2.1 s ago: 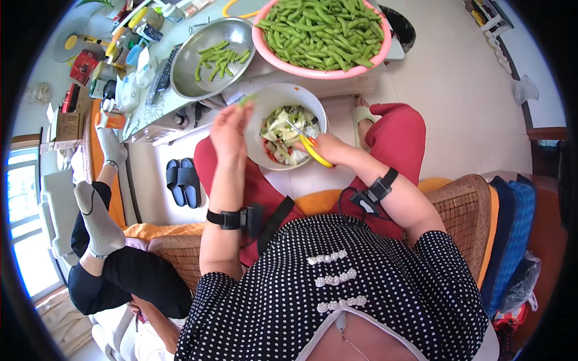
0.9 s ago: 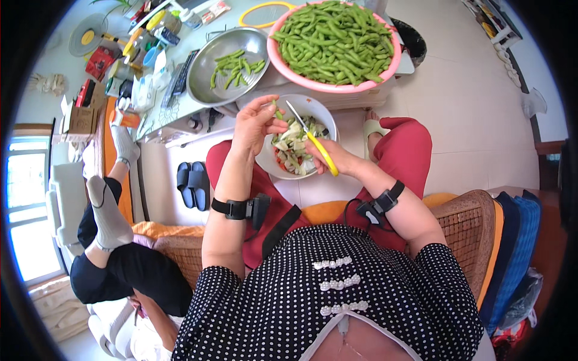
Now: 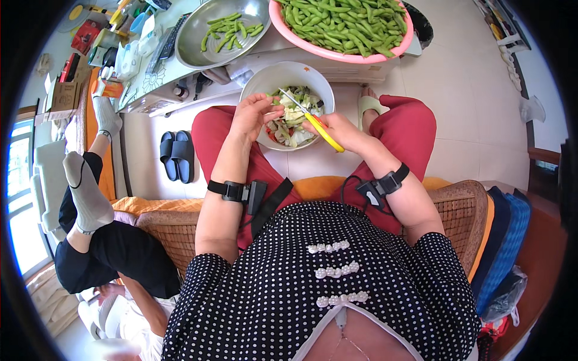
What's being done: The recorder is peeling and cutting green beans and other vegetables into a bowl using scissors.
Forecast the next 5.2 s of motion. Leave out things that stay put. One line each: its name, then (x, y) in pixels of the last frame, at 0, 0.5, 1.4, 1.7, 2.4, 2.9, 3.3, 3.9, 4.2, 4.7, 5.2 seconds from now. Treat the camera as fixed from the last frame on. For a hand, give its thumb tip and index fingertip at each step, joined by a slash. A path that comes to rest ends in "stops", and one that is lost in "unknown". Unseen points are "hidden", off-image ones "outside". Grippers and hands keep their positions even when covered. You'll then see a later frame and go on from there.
yellow-handled scissors: (310, 118) (314, 120) (313, 125) (309, 119) (305, 119) (309, 113) (308, 118) (310, 130) (311, 129) (308, 127) (309, 115)
green bean pod: (275, 100) (274, 99) (245, 72) hidden hidden hidden hidden hidden hidden hidden hidden
green bean pod: hidden hidden hidden hidden hidden (275, 84) (282, 99) (263, 91) hidden hidden hidden
left hand: (270, 98)/(271, 98) (270, 97)/(270, 95) (236, 68)/(239, 65) (254, 36)/(250, 29) (299, 31)/(301, 27) (271, 85)/(274, 84) (277, 101)/(281, 99) (261, 90)/(264, 90) (223, 29)/(215, 23) (301, 31)/(303, 27) (266, 47)/(271, 49)
right hand: (304, 127)/(322, 136) (308, 127)/(325, 138) (304, 128)/(325, 138) (299, 125)/(318, 136) (299, 127)/(317, 129) (302, 117)/(298, 129) (301, 122)/(300, 135) (303, 137)/(328, 141) (309, 138)/(327, 138) (301, 140)/(325, 137) (302, 124)/(321, 129)

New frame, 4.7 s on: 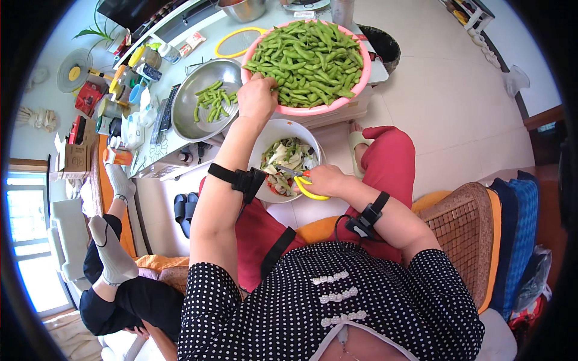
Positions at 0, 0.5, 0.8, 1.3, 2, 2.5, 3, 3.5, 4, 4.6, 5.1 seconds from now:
yellow-handled scissors: (300, 178) (297, 167) (295, 168) (295, 174) (302, 177) (300, 168) (300, 168) (300, 168) (295, 162) (295, 167) (301, 174)
green bean pod: hidden (248, 119) (260, 149) (277, 167) hidden hidden hidden hidden hidden hidden hidden
green bean pod: hidden hidden hidden hidden hidden hidden hidden hidden (276, 84) (270, 154) (277, 165)
left hand: (274, 93)/(274, 88) (245, 117)/(250, 117) (258, 155)/(258, 152) (271, 164)/(272, 163) (244, 96)/(241, 88) (294, 91)/(294, 90) (296, 98)/(291, 95) (300, 100)/(297, 90) (274, 90)/(273, 86) (269, 160)/(268, 156) (276, 165)/(277, 165)
right hand: (295, 191)/(317, 183) (292, 177)/(312, 177) (289, 174)/(295, 186) (288, 178)/(304, 191) (301, 188)/(318, 183) (298, 180)/(316, 174) (299, 181)/(316, 174) (299, 180)/(317, 174) (292, 176)/(310, 172) (289, 171)/(289, 180) (292, 179)/(311, 192)

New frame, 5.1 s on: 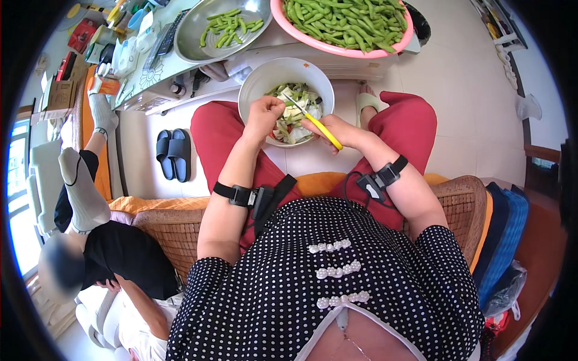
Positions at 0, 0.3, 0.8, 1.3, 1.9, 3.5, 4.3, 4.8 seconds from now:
yellow-handled scissors: (312, 119) (309, 108) (319, 109) (311, 118) (310, 119) (311, 127) (305, 118) (307, 114)
green bean pod: (284, 105) (294, 109) (307, 112) (277, 98) (273, 97) hidden hidden hidden
green bean pod: hidden hidden hidden hidden hidden hidden (302, 7) (276, 83)
left hand: (284, 105)/(285, 105) (288, 108)/(291, 110) (302, 104)/(304, 107) (274, 94)/(275, 95) (272, 96)/(272, 97) (219, 35)/(210, 31) (307, 14)/(303, 12) (266, 86)/(266, 83)
right hand: (302, 121)/(318, 141) (300, 119)/(313, 123) (309, 118)/(312, 119) (303, 121)/(310, 135) (302, 124)/(313, 136) (303, 135)/(327, 138) (300, 130)/(319, 130) (300, 116)/(299, 130)

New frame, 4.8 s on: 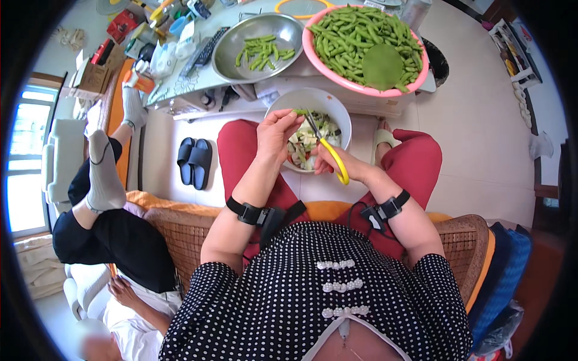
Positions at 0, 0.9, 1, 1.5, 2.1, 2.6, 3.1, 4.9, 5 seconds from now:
yellow-handled scissors: (325, 144) (329, 146) (326, 144) (327, 146) (328, 156) (322, 158) (331, 149) (326, 141) (326, 142)
left hand: (292, 114)/(291, 111) (311, 134)/(311, 133) (310, 136)/(311, 136) (280, 128)/(282, 130) (244, 14)/(248, 5) outside outside (303, 124)/(305, 130) (307, 126)/(309, 132)
right hand: (318, 145)/(316, 158) (326, 143)/(332, 166) (323, 142)/(331, 167) (316, 145)/(326, 159) (319, 163)/(341, 168) (316, 164)/(323, 165) (322, 154)/(340, 158) (321, 142)/(324, 163) (320, 141)/(329, 165)

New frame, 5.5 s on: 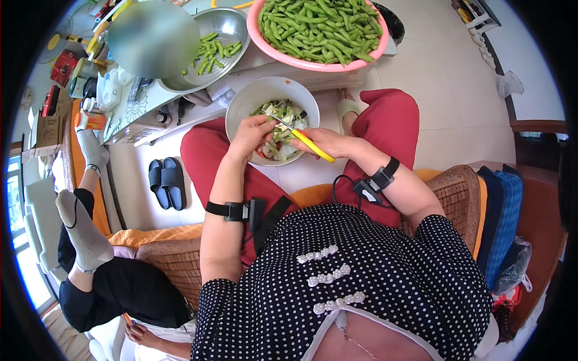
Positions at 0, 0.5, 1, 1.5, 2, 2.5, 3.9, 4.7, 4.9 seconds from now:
yellow-handled scissors: (299, 135) (305, 128) (293, 129) (303, 130) (294, 122) (287, 122) (294, 129) (291, 137) (287, 131)
left hand: (275, 123)/(280, 126) (265, 100)/(264, 113) (201, 48)/(199, 51) (226, 43)/(215, 39) (256, 76)/(258, 72) (321, 14)/(332, 10) (261, 117)/(260, 111) (211, 54)/(209, 50) (291, 41)/(297, 30)
right hand: (291, 143)/(300, 146) (297, 130)/(306, 134) (293, 133)/(304, 133) (315, 114)/(323, 111) (288, 131)/(309, 131) (281, 133)/(300, 136) (287, 134)/(307, 152) (285, 147)/(310, 152) (282, 141)/(308, 150)

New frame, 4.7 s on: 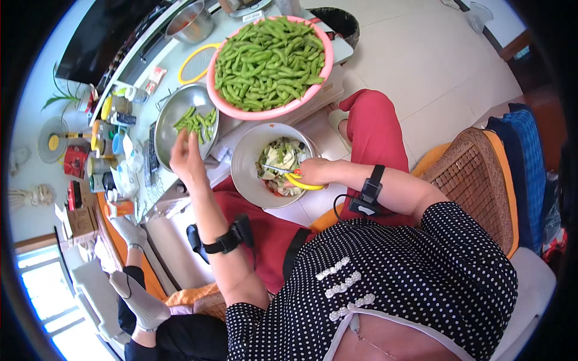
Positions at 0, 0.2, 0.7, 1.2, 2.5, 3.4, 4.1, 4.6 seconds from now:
yellow-handled scissors: (291, 175) (285, 172) (282, 173) (283, 171) (283, 162) (284, 170) (292, 172) (293, 175)
green bean pod: hidden hidden hidden hidden (246, 159) (262, 165) (221, 159) hidden
left hand: (191, 136)/(189, 132) (245, 102)/(244, 90) (275, 89)/(280, 82) (274, 93)/(277, 85) (250, 162)/(248, 157) (267, 165)/(266, 163) (226, 153)/(226, 149) (157, 122)/(174, 99)
right hand: (287, 187)/(313, 182) (283, 183)/(311, 181) (280, 186)/(302, 177) (279, 185)/(304, 175) (278, 165)/(293, 182) (277, 179)/(289, 184) (287, 183)/(314, 179) (290, 187)/(315, 179)

